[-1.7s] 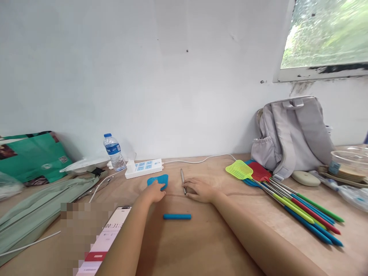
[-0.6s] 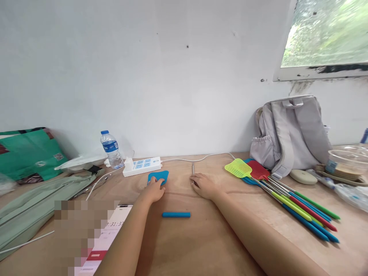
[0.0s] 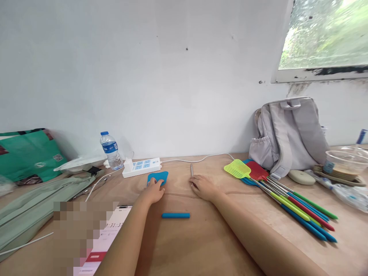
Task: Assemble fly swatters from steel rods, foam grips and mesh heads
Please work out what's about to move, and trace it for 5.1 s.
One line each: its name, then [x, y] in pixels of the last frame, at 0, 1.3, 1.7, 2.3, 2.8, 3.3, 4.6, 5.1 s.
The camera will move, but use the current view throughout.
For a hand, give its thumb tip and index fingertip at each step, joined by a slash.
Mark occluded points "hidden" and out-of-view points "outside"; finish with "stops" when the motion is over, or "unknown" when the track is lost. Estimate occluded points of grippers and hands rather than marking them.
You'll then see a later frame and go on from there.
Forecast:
yellow-green mesh swatter head: [237, 169] [238, 168] [235, 151] [136, 121] [144, 123] [49, 121] [158, 128] [174, 133]
steel rod: [260, 185] [261, 186] [258, 176] [176, 161] [170, 166] [130, 166] [173, 193] [193, 200]
yellow-green foam grip: [289, 206] [282, 200] [279, 199] [195, 176] [200, 203] [198, 223] [175, 235] [175, 235]
left hand: [163, 189]/[163, 183] [163, 185]/[165, 177] [188, 167]/[188, 165] [168, 147]/[174, 154] [161, 146]/[167, 160] [97, 139]/[100, 151] [171, 144]/[173, 153] [185, 150]/[191, 156]
right hand: [192, 185]/[188, 183] [273, 197]/[272, 192] [265, 191]/[265, 191] [189, 178]/[188, 180] [184, 179]/[185, 193] [184, 194]/[183, 218] [182, 206]/[183, 205] [186, 190]/[189, 208]

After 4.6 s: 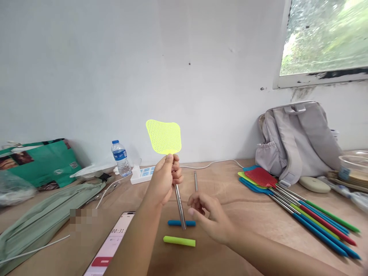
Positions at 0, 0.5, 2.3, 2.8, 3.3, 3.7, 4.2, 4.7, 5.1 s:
yellow-green mesh swatter head: [164, 137] [179, 142] [161, 162] [165, 185] stops
steel rod: [178, 198] [197, 205] [221, 183] [225, 189] [210, 179] [211, 177] [198, 183] stops
yellow-green foam grip: [179, 242] [179, 242] [179, 242] [179, 242] [179, 242] [183, 236] [183, 235] stops
left hand: [176, 151]/[178, 160] [189, 157]/[195, 163] [169, 168]/[170, 173] [163, 185]/[161, 182] [196, 212]/[195, 199] [188, 236]/[196, 221] [181, 242]/[186, 218] [179, 237]/[190, 224] [179, 238]/[190, 224]
right hand: [187, 211]/[189, 210] [191, 195]/[195, 214] [220, 162]/[223, 176] [222, 168]/[225, 172] [210, 187]/[215, 182] [208, 187]/[206, 179] [199, 195]/[195, 181] [198, 195]/[191, 192] [198, 195]/[193, 192]

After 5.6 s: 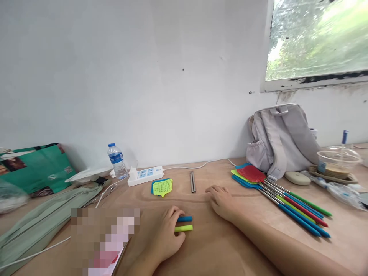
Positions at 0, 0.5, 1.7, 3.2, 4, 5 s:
red mesh swatter head: [251, 174] [251, 174] [253, 192] [293, 176] [254, 180] [222, 181]
steel rod: [274, 192] [274, 192] [239, 218] [254, 204] [241, 224] [244, 233]
red foam grip: [306, 212] [297, 201] [228, 240] [219, 257] [185, 235] [184, 229]
left hand: [177, 235]/[186, 219] [178, 232]/[188, 218] [228, 241]/[231, 249] [208, 245]/outside [179, 236]/[189, 232] [180, 231]/[185, 226]
right hand: [213, 200]/[205, 195] [282, 193]/[289, 201] [234, 198]/[242, 219] [263, 183]/[268, 205] [241, 196]/[251, 214] [230, 201]/[230, 209]

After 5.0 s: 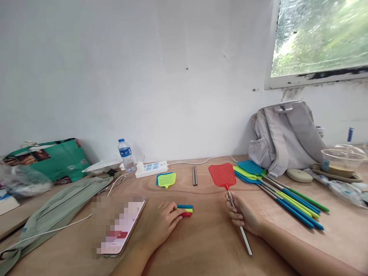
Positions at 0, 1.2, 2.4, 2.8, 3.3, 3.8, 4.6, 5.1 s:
red mesh swatter head: [223, 176] [201, 241] [206, 239] [207, 236] [207, 233] [194, 228] [202, 239] [166, 203]
steel rod: [240, 222] [240, 213] [246, 202] [247, 200] [245, 200] [239, 204] [241, 210] [255, 186]
red foam grip: [184, 215] [167, 244] stops
left hand: [181, 216]/[186, 213] [199, 247]/[200, 249] [205, 244]/[210, 249] [203, 240]/[209, 248] [202, 240]/[211, 240] [193, 225]/[197, 228] [203, 241]/[196, 253] [167, 205]/[166, 206]
right hand: [228, 193]/[227, 200] [224, 230]/[224, 230] [235, 214]/[231, 215] [237, 209]/[233, 212] [235, 207]/[234, 211] [227, 213]/[226, 214] [226, 225]/[227, 232] [257, 185]/[261, 198]

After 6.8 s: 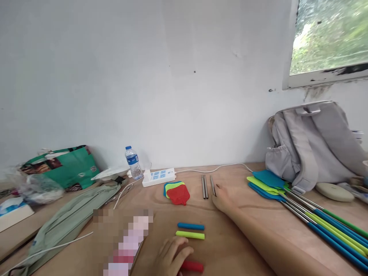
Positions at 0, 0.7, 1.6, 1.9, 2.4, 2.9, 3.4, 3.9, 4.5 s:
red foam grip: [189, 266] [192, 241] [188, 237] [185, 241] stops
blue mesh swatter head: [269, 179] [269, 179] [269, 179] [269, 179] [271, 175] [204, 204] [166, 196] [65, 190] [159, 184]
steel rod: hidden hidden [300, 199] [300, 199] [303, 194] [242, 228] [202, 238] [132, 207] [164, 259]
blue foam grip: hidden hidden [324, 217] [325, 213] [327, 207] [267, 248] [224, 261] outside [185, 254]
left hand: [172, 273]/[191, 251] [182, 245]/[195, 227] [179, 240]/[189, 222] [179, 240]/[188, 222] [177, 236]/[185, 217] outside/[225, 240] [187, 212]/[195, 234] [100, 192]/[104, 207] [162, 212]/[166, 213]
right hand: [215, 194]/[212, 185] [201, 196]/[198, 195] [322, 211]/[313, 210] [311, 210]/[310, 208] [319, 204]/[318, 206] [259, 245]/[250, 237] [204, 252]/[213, 269] [235, 242]/[232, 255] [198, 267]/[192, 268]

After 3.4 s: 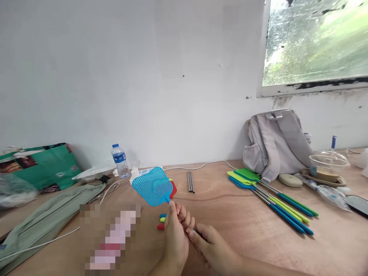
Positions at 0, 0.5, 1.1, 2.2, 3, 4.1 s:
blue mesh swatter head: [154, 186] [52, 181] [146, 178] [225, 170] [163, 192] [164, 189]
steel rod: [184, 219] [120, 196] [150, 241] [215, 264] [151, 228] [195, 182]
blue foam grip: [201, 235] [221, 246] [169, 237] [168, 235] [168, 235] [172, 234]
left hand: [171, 197]/[178, 216] [90, 182]/[95, 193] [149, 201]/[153, 201] [204, 213]/[208, 223] [129, 212]/[125, 220] [165, 234]/[177, 212]
right hand: [185, 229]/[192, 243] [210, 218]/[208, 229] [180, 247]/[175, 248] [210, 178]/[209, 177] [167, 185]/[169, 184] [198, 189]/[196, 188]

